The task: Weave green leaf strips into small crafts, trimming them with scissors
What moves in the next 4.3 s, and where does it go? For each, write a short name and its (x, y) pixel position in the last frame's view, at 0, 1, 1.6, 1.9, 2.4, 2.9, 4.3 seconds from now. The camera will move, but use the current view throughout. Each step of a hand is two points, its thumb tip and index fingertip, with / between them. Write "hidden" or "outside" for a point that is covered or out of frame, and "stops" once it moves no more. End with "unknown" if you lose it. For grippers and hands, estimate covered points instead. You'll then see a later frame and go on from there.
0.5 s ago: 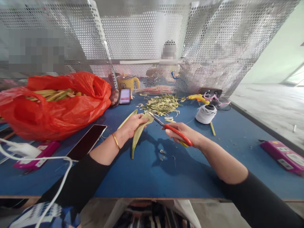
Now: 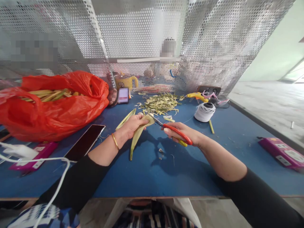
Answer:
pale green leaf: (138, 134) (137, 127) (134, 125) (133, 123) (133, 125) (134, 126) (164, 150)
red and yellow handled scissors: (170, 128) (171, 123) (175, 124) (190, 145) (178, 123) (168, 120) (170, 141)
left hand: (151, 121)/(148, 120) (143, 114)/(146, 114) (138, 111)/(141, 110) (136, 111)/(139, 109) (136, 111)/(139, 110) (136, 112)/(139, 110) (163, 128)/(161, 131)
right hand: (162, 131)/(166, 136) (167, 127)/(170, 125) (171, 125)/(169, 122) (196, 154)/(179, 147) (175, 127)/(171, 125) (166, 121)/(165, 120) (160, 129)/(164, 128)

